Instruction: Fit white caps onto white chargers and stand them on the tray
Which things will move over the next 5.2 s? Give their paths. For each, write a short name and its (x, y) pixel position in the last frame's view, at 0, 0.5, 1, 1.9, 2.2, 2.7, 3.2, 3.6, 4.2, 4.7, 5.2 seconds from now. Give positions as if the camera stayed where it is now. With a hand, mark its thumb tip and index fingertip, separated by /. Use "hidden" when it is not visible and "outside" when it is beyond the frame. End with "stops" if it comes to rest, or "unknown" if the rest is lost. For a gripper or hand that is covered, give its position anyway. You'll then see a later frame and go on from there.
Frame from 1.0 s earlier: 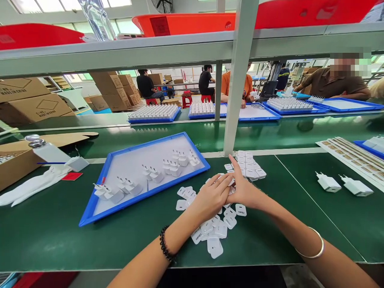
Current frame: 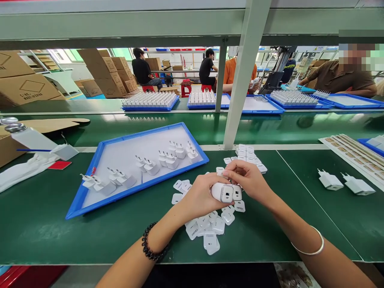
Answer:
pair of white chargers: (227, 192) (217, 177) (213, 174) (215, 179) (216, 180) (217, 183) (217, 181) (217, 181) (217, 180) (217, 180) (219, 185)
white square cap: hidden (235, 160) (231, 168) (228, 176) (229, 177) (230, 179) (229, 178) (228, 177) (227, 179) (227, 179) (230, 184)
left hand: (233, 204)/(232, 189) (228, 187)/(224, 168) (223, 180)/(220, 165) (224, 182)/(224, 169) (223, 184)/(225, 170) (225, 185)/(227, 171) (231, 190)/(227, 173) (231, 188)/(225, 172) (232, 192)/(227, 173) (232, 196)/(227, 174) (234, 198)/(230, 178)
right hand: (223, 172)/(228, 177) (233, 161)/(238, 165) (232, 170)/(237, 180) (229, 180)/(238, 185) (229, 176)/(241, 185) (228, 175)/(242, 186) (227, 172)/(242, 186) (226, 172)/(241, 184) (229, 167)/(235, 186) (226, 185)/(239, 190) (227, 173)/(235, 195)

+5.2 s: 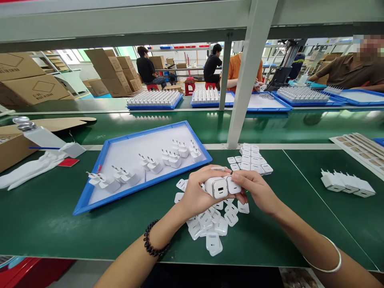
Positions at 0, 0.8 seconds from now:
right hand: (231, 174)/(239, 196) (243, 159)/(246, 165)

